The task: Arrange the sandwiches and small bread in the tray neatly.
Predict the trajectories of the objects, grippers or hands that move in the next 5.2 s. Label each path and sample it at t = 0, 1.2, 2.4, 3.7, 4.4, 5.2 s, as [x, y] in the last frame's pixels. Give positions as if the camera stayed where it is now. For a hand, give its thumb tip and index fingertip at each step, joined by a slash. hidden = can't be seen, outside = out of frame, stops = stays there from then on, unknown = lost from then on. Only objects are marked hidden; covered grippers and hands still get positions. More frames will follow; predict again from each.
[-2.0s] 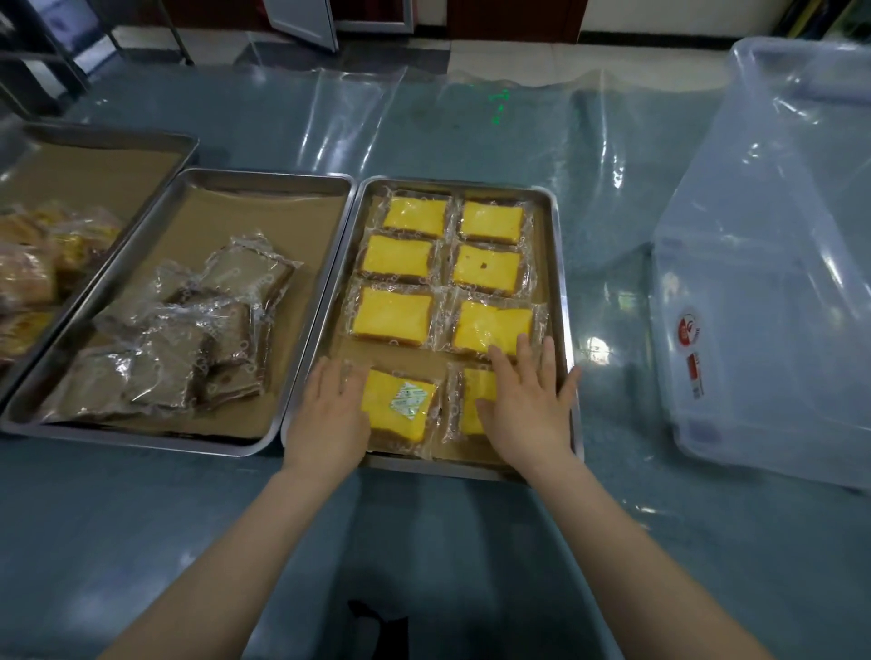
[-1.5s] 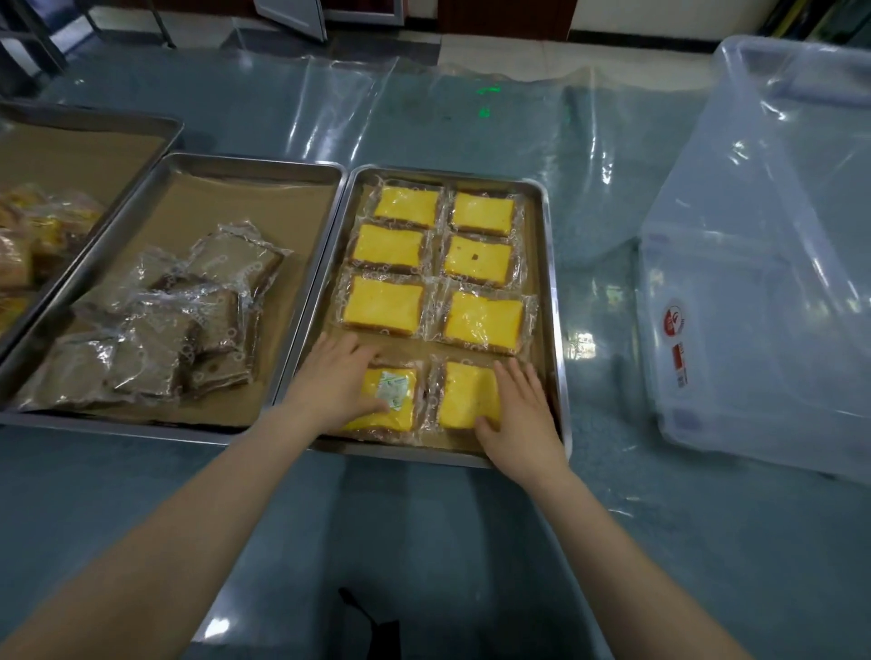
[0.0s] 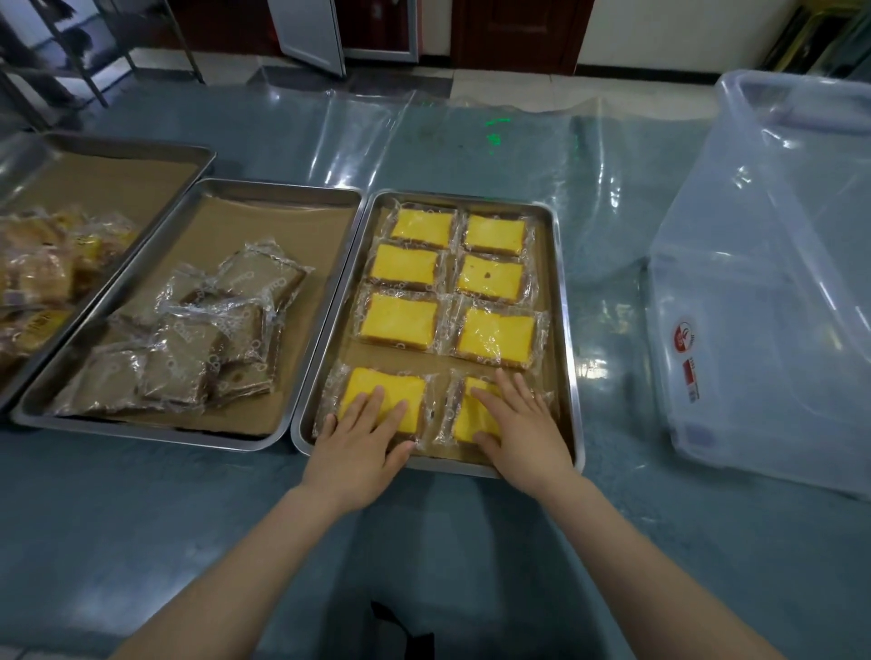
left hand: [408, 439]/[402, 395] [432, 371]/[424, 325] [437, 322]/[429, 290] [452, 254]/[442, 229] [431, 279]/[420, 236] [124, 373]/[122, 331]
right hand: [474, 427]/[471, 379] [472, 385]/[476, 347] [475, 338]/[481, 319] [469, 257]/[478, 236] [450, 283]/[471, 248] [268, 352]/[279, 315]

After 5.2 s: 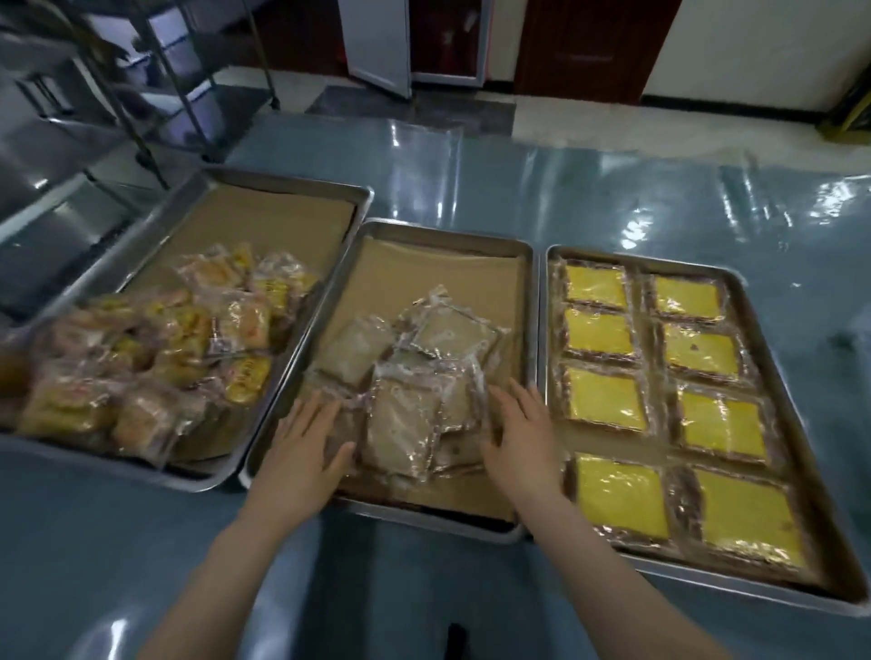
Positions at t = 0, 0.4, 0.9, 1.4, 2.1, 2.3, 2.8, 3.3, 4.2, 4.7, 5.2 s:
wrapped brown sandwich: [403, 425] [403, 425] [363, 361] [380, 269] [384, 252] [388, 258] [398, 275] [390, 269] [396, 255] stops
wrapped brown sandwich: [452, 335] [452, 335] [453, 335] [456, 298] [487, 262] [482, 259] [483, 269] stops
wrapped brown sandwich: [422, 310] [422, 310] [422, 310] [422, 310] [436, 292] [446, 305] [476, 329] [461, 330] [466, 337] [468, 343] [469, 348]
wrapped brown sandwich: [354, 350] [354, 350] [354, 350] [354, 350] [354, 350] [354, 350] [354, 350] [354, 350] [354, 350] [364, 346] [376, 316]
left hand: [349, 440]/[339, 393] [370, 428]/[371, 396] [336, 352]/[321, 338] [353, 285]/[362, 258] [384, 292]/[388, 260] [382, 297]/[396, 267] [407, 312]/[409, 281] [401, 305]/[392, 272] [402, 301]/[410, 270] [382, 368]/[378, 326] [374, 343]/[423, 320]
right hand: [485, 425]/[492, 383] [413, 428]/[441, 376] [440, 356]/[454, 328] [455, 314]/[451, 276] [426, 311]/[430, 267] [428, 302]/[425, 284] [478, 338]/[468, 319] [436, 316]/[450, 278] [453, 292]/[460, 263] [460, 346]/[454, 316] [469, 351]/[476, 324]

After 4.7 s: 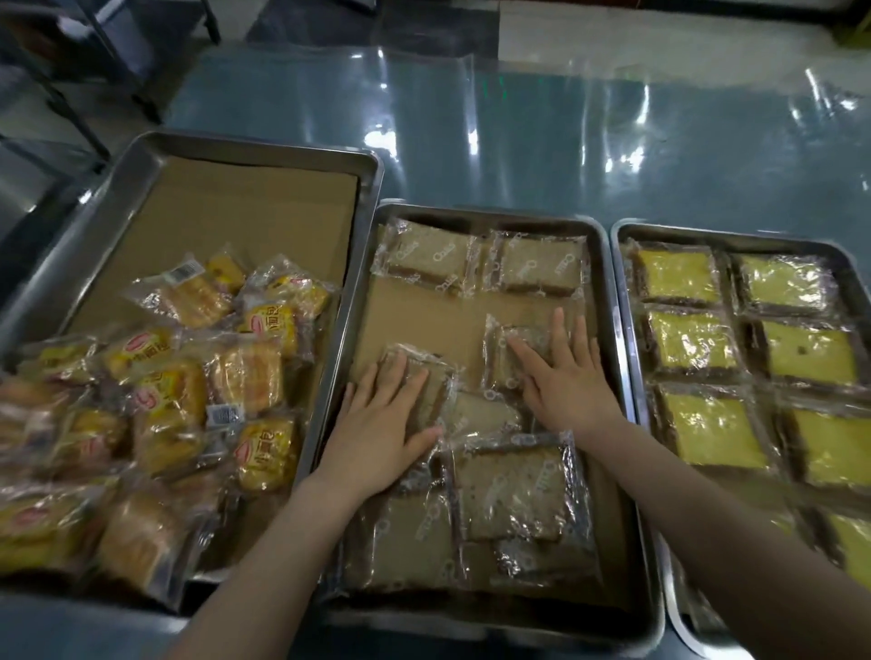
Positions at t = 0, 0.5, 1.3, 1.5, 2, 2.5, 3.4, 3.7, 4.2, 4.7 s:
wrapped brown sandwich: [524, 357] [528, 363] [537, 369] [546, 345] [495, 352] [505, 362] [539, 342] [539, 340] stops
wrapped brown sandwich: [412, 392] [420, 344] [422, 343] [427, 344] [406, 345] [406, 345] [426, 336] [418, 336] [421, 327] [425, 327]
left hand: [442, 423]/[424, 359] [419, 379]/[478, 344] [467, 380]/[489, 351] [494, 363]/[478, 307] [469, 339]/[473, 329] [474, 346]/[470, 344] [440, 347]/[429, 299] [453, 344]/[437, 295] [450, 317]/[451, 271] [459, 307]/[455, 266]
right hand: [526, 372]/[512, 331] [539, 379]/[542, 342] [558, 361]/[560, 347] [572, 353]/[580, 341] [539, 338]/[530, 351] [551, 332]/[559, 325] [590, 308]/[591, 294] [497, 349]/[513, 292] [494, 319]/[511, 269] [499, 301]/[515, 259]

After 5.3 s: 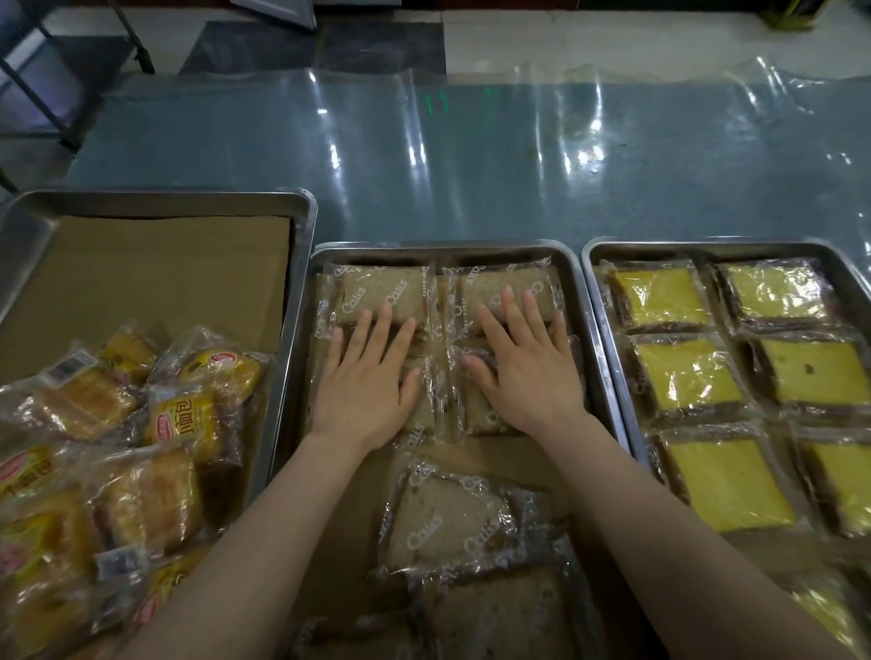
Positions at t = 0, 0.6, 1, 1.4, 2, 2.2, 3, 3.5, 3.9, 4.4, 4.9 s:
wrapped brown sandwich: [452, 520] [462, 521] [438, 525] [374, 515] stops
wrapped brown sandwich: [499, 615] [499, 615] [518, 638] [539, 477] [525, 495] [525, 498] [534, 505] stops
left hand: [418, 364]/[409, 312] [419, 544]/[395, 513] [372, 558]/[371, 567] [319, 545]/[300, 507] [417, 570]/[401, 487] [422, 568]/[399, 488] outside/[352, 592] outside/[367, 608] outside/[368, 607] outside/[367, 609] outside/[378, 611]
right hand: [467, 351]/[483, 302] [531, 517]/[529, 503] [549, 608]/[571, 604] [577, 452]/[568, 424] [496, 523]/[486, 450] [494, 520]/[485, 453] outside [610, 631]/[577, 577] outside/[490, 580] outside/[464, 599] outside/[421, 639]

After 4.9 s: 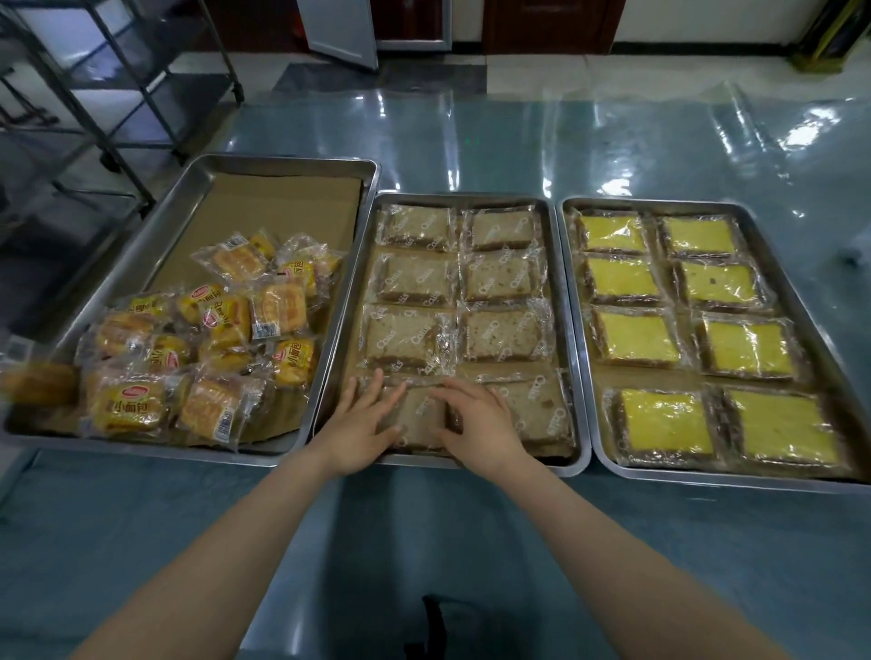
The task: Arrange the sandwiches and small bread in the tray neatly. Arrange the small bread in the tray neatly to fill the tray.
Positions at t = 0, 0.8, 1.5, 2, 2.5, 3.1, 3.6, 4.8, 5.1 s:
small bread in yellow-printed wrapper: [235, 260] [235, 260] [235, 260] [235, 260] [235, 260] [239, 262] [197, 193] [223, 203] [222, 181]
small bread in yellow-printed wrapper: [261, 244] [261, 244] [261, 244] [261, 244] [261, 244] [261, 245] [273, 201] [294, 210] [278, 194]
left hand: [405, 428]/[404, 378] [402, 420]/[398, 373] [287, 361]/[286, 302] [136, 334]/[129, 276] [134, 271]/[133, 236] [228, 251]/[225, 252] [179, 198]/[169, 191] [249, 232]/[244, 197] [248, 212]/[240, 177]
right hand: [432, 423]/[428, 382] [474, 403]/[483, 353] [384, 361]/[404, 320] [233, 333]/[247, 299] [269, 254]/[275, 241] [261, 252]/[250, 233] [274, 236]/[272, 203] [295, 217]/[289, 192] [270, 211]/[267, 175]

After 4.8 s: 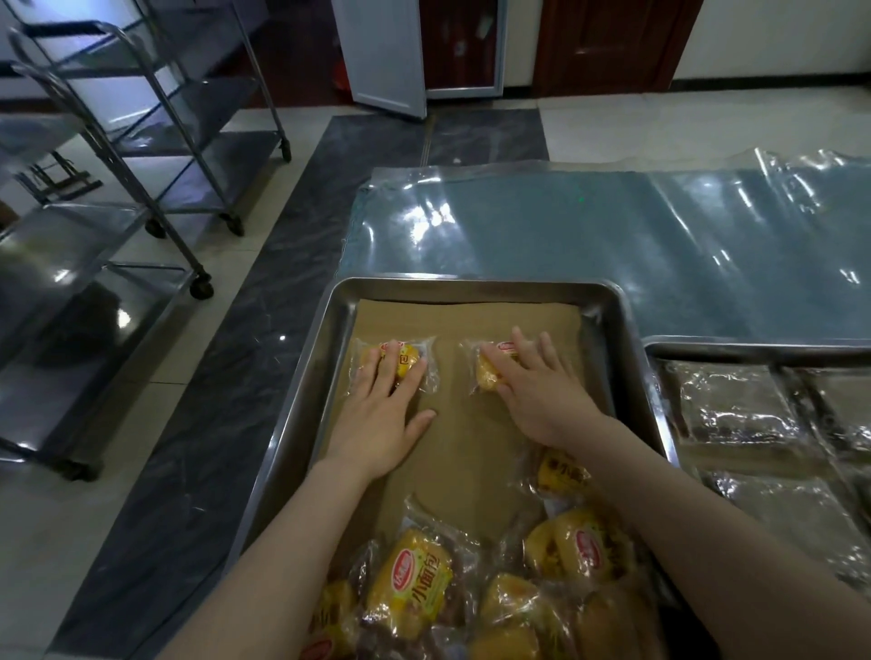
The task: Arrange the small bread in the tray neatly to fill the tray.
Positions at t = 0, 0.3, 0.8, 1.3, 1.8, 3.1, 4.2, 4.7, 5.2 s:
small bread in yellow-printed wrapper: [392, 363] [384, 324] [374, 321] stops
small bread in yellow-printed wrapper: [495, 365] [463, 336] [450, 327] stops
small bread in yellow-printed wrapper: [562, 471] [562, 471] [562, 471] [568, 468] [548, 366] [546, 328] stops
small bread in yellow-printed wrapper: [578, 547] [578, 547] [578, 547] [578, 547] [578, 547] [591, 535] [540, 390] stops
small bread in yellow-printed wrapper: [411, 582] [411, 582] [411, 582] [411, 582] [411, 582] [411, 582] [439, 406] [447, 388] [459, 387]
left hand: [433, 408]/[421, 350] [421, 367]/[408, 314] [393, 360]/[389, 334] [394, 358]/[388, 325] [395, 357]/[387, 320] [403, 462]/[406, 421] [430, 382]/[438, 344] [482, 408]/[470, 356] [465, 413]/[460, 363]
right hand: [498, 377]/[485, 336] [448, 361]/[446, 309] [455, 348]/[430, 299] [552, 449]/[563, 444] [530, 384]/[532, 335] [593, 487]/[612, 487] [521, 408]/[513, 362] [515, 395]/[523, 348] [504, 396]/[526, 341]

